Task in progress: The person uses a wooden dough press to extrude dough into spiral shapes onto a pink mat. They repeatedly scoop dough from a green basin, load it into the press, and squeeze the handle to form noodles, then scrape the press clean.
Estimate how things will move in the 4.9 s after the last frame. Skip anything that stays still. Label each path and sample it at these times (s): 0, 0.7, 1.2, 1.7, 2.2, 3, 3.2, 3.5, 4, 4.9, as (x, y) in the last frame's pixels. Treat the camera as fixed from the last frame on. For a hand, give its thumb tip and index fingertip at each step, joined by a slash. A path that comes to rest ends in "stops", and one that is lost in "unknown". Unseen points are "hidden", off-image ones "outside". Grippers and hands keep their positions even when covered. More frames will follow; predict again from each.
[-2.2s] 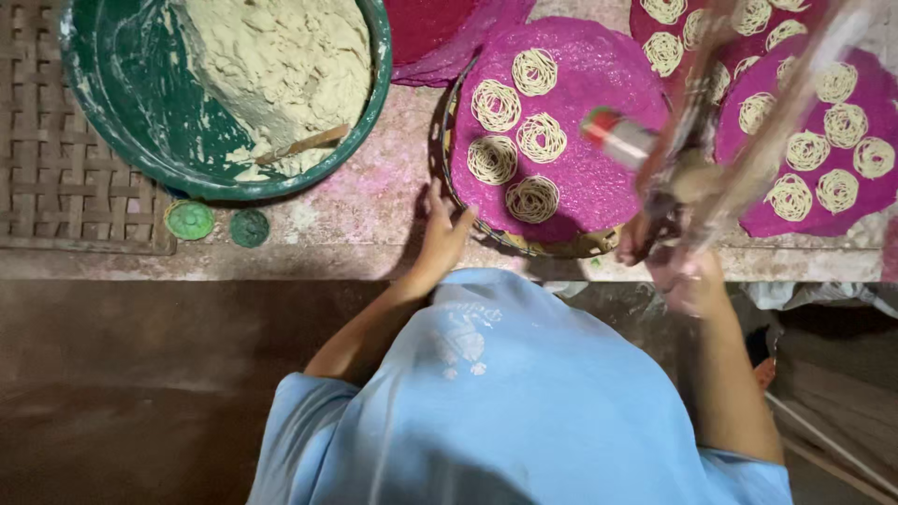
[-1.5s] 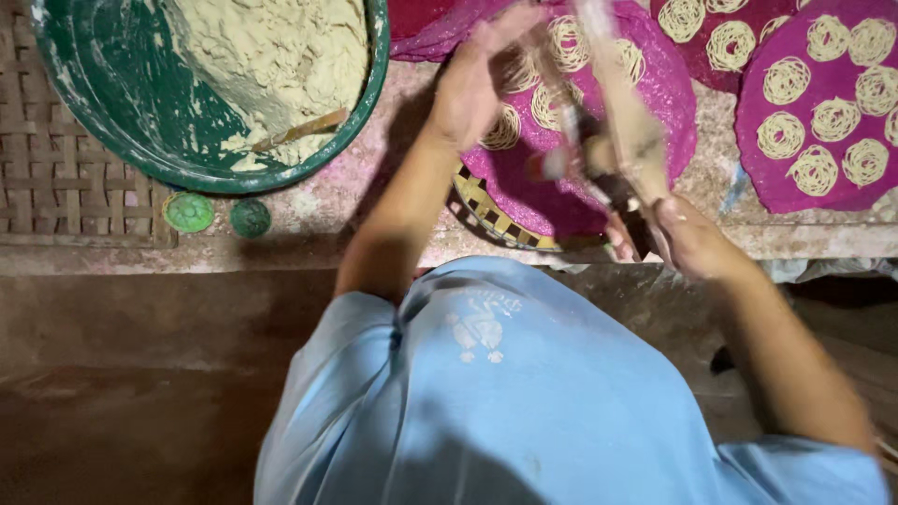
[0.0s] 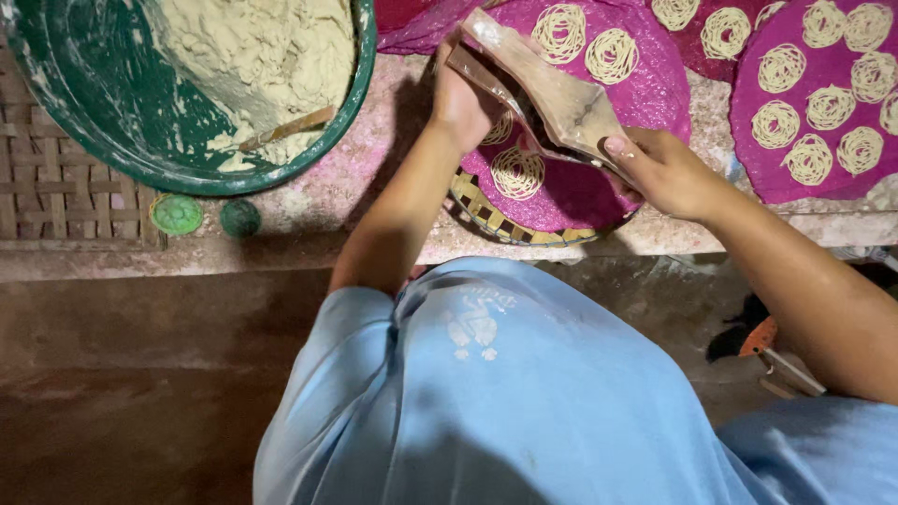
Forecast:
wooden dough press: (561, 115) (588, 134) (605, 120) (624, 111) (635, 79) (464, 320) (359, 333) (182, 197) (73, 77) (87, 79)
flat wooden dough scraper: (288, 129) (288, 129) (288, 129) (288, 129) (288, 129) (288, 129) (288, 129) (288, 129) (288, 129) (269, 73)
left hand: (468, 38)/(504, 47) (476, 36)/(537, 25) (499, 11)/(529, 49) outside/(543, 33) (573, 58)/(588, 84) (489, 294)/(523, 262) (369, 307)/(393, 275) (103, 189)/(128, 164) (124, 95)/(138, 106) (119, 80)/(75, 49)
right hand: (608, 141)/(618, 177) (651, 152)/(634, 203) (655, 133)/(659, 178) (672, 121)/(675, 165) (685, 112)/(683, 146) (569, 322)/(580, 189) (450, 326)/(465, 282) (377, 186)/(393, 145) (274, 78)/(253, 45) (322, 76)/(309, 72)

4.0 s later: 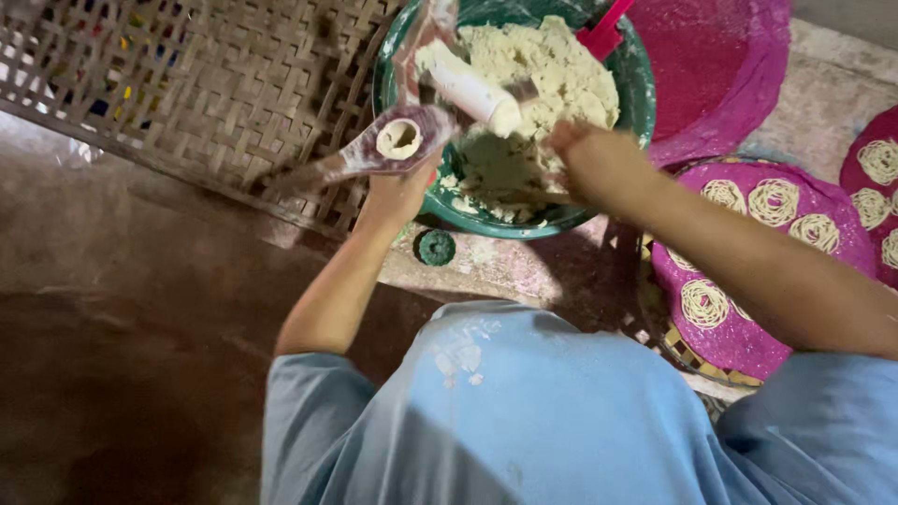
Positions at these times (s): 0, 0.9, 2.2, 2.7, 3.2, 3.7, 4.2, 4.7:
wooden dough press: (414, 119) (438, 129) (470, 114) (458, 108) (456, 108) (444, 64) (403, 12) (657, 234)
flat wooden dough scraper: (530, 198) (534, 160) (540, 127) (540, 99) (516, 124) (524, 102) (498, 161) (532, 182)
left hand: (443, 144)/(439, 152) (461, 138)/(444, 107) (480, 151)/(482, 108) (470, 111)/(474, 53) (463, 121)/(461, 92) (473, 85)/(459, 11) (422, 53)/(420, 24) (593, 278)/(598, 226)
right hand: (560, 172)/(552, 142) (579, 178)/(562, 168) (631, 134)/(629, 132) (630, 119)/(624, 119) (588, 157)/(562, 133) (545, 134)/(539, 102) (538, 184)/(524, 150) (799, 266)/(834, 182)

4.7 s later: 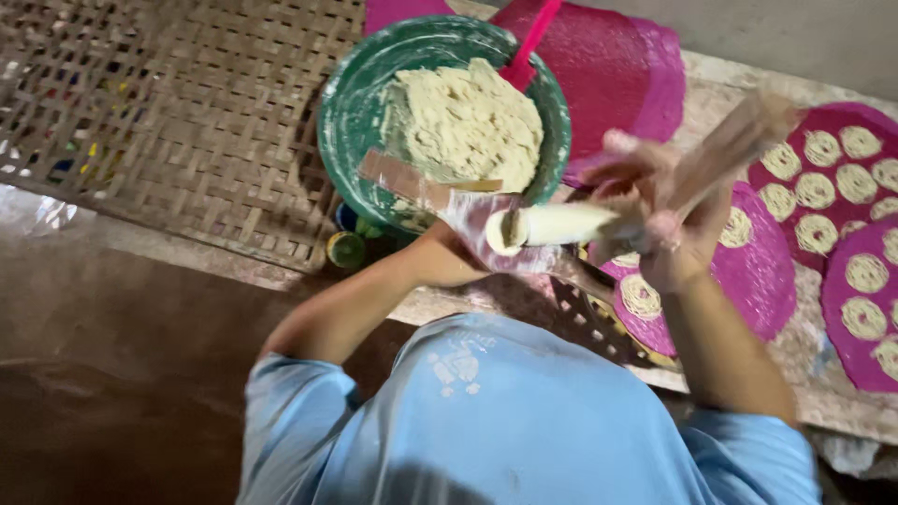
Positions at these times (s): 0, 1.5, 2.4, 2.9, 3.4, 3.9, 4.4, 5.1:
wooden dough press: (561, 217) (853, 329) (694, 283) (699, 279) (704, 274) (713, 262) (738, 342) (740, 316)
round woven tray with pink mat: (695, 269) (669, 262) (693, 271) stops
left hand: (524, 271)/(524, 224) (589, 218)/(602, 184) (620, 193)/(654, 191) (624, 179)/(649, 190) (617, 164)/(658, 179) (605, 282)/(614, 245) (679, 228)/(734, 224) (681, 219)/(699, 230)
right hand: (658, 218)/(669, 147) (873, 429)/(796, 346) (748, 329)/(726, 345) (744, 318)/(717, 366) (754, 313)/(722, 337) (756, 305)/(716, 324) (800, 379)/(741, 404) (786, 361)/(764, 402)

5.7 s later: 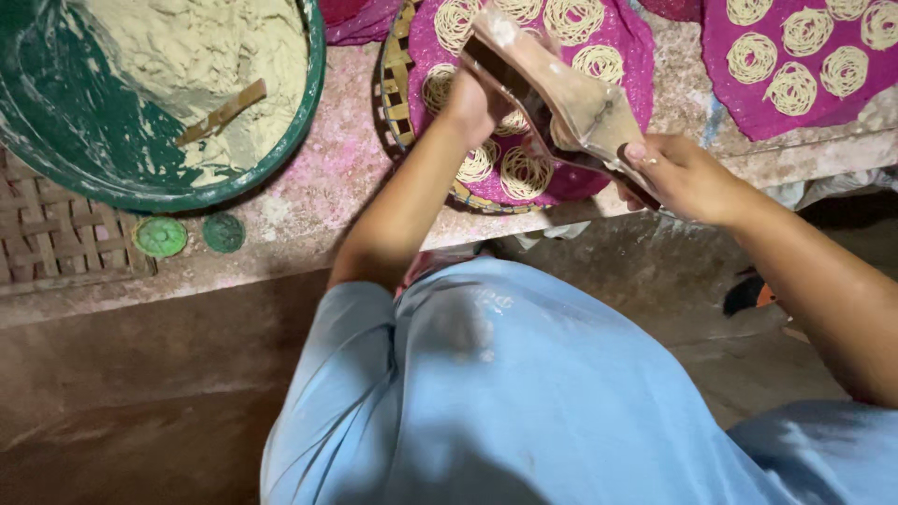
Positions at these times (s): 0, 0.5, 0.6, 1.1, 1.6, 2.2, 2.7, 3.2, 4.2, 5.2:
wooden dough press: (575, 112) (636, 106) (653, 108) (611, 64) (606, 64) (617, 41) (681, 55) (798, 103) (722, 114) (616, 109)
left hand: (479, 34)/(527, 39) (492, 175)/(515, 132) (518, 167)/(519, 108) outside outside (551, 5)/(573, 62) (586, 99)/(579, 32) outside outside (513, 8)/(542, 40)
right hand: (627, 146)/(623, 185) (686, 143)/(657, 177) (701, 147)/(656, 188) (658, 95)/(659, 143) (652, 87)/(658, 137) (670, 72)/(667, 115) (717, 89)/(690, 139) (853, 137)/(780, 178) (764, 155)/(700, 166) (669, 129)/(671, 172)

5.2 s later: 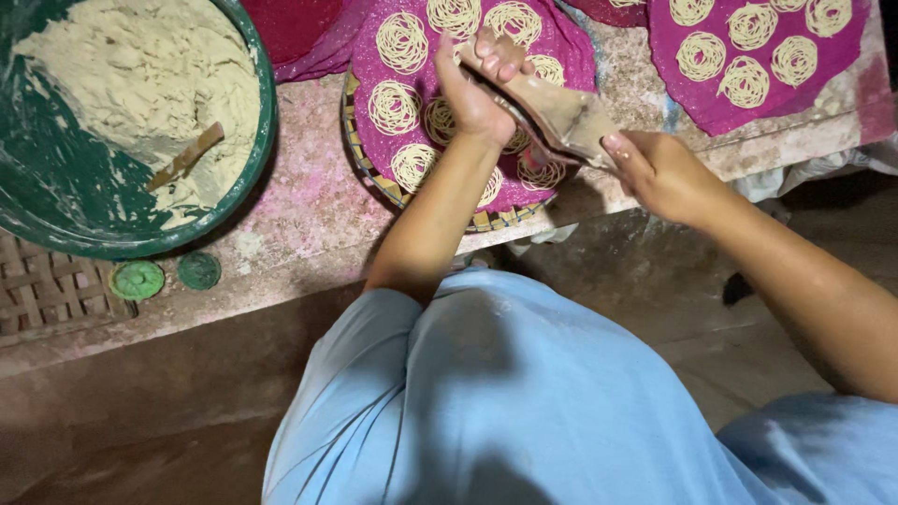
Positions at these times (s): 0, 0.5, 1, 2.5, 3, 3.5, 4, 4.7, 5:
wooden dough press: (561, 121) (581, 104) (634, 81) (12, 151) outside (9, 156) outside (88, 93) (22, 56)
flat wooden dough scraper: (185, 156) (185, 156) (185, 156) (185, 156) (144, 136) (197, 151) (142, 155) outside (21, 85)
left hand: (451, 33)/(482, 61) (487, 32)/(542, 47) (512, 168)/(508, 103) (73, 193)/(84, 173) (29, 157)/outside (56, 158)/outside outside (128, 130)/(100, 85) (53, 56)/outside
right hand: (613, 136)/(624, 176) (632, 132)/(633, 151) (672, 118)/(658, 136) (97, 79)/(12, 16) (182, 131)/(157, 119) (242, 146)/(212, 150) (201, 138)/(188, 132) (114, 100)/(71, 83) (121, 115)/(51, 69)

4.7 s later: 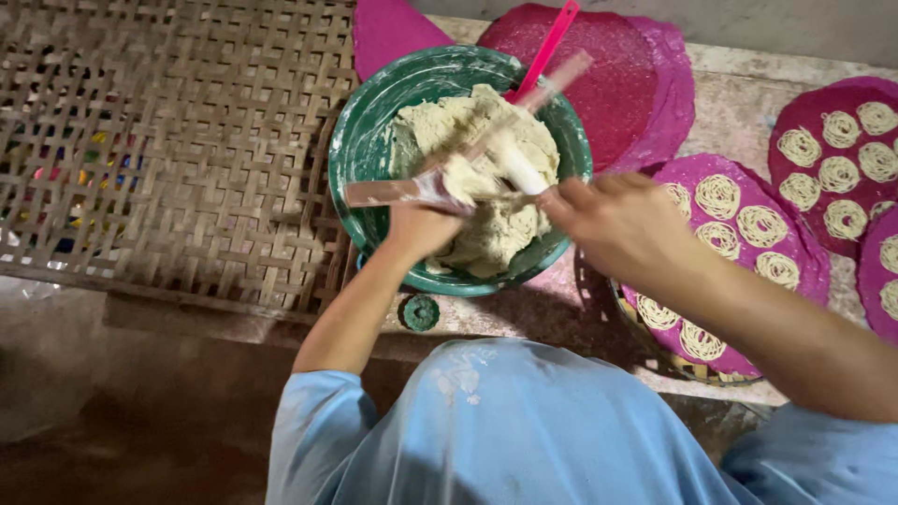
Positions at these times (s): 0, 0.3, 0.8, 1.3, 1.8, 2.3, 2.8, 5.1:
wooden dough press: (456, 175) (448, 144) (443, 134) (468, 204) (439, 180) (395, 129) (627, 236) (887, 351)
flat wooden dough scraper: (505, 198) (492, 178) (493, 183) (490, 228) (477, 199) (474, 210) (472, 242) (472, 242)
left hand: (467, 209)/(465, 173) (465, 150)/(431, 96) (447, 145)/(416, 80) (489, 237)/(494, 170) (441, 200)/(441, 144) (410, 152)/(364, 95) (583, 290)/(596, 273) (737, 202)/(744, 184)
right hand: (580, 220)/(559, 200) (522, 214)/(507, 173) (528, 213)/(520, 184) (526, 239)/(508, 219) (528, 212)/(515, 201) (508, 235)/(494, 214) (749, 218)/(706, 143) outside/(835, 386)

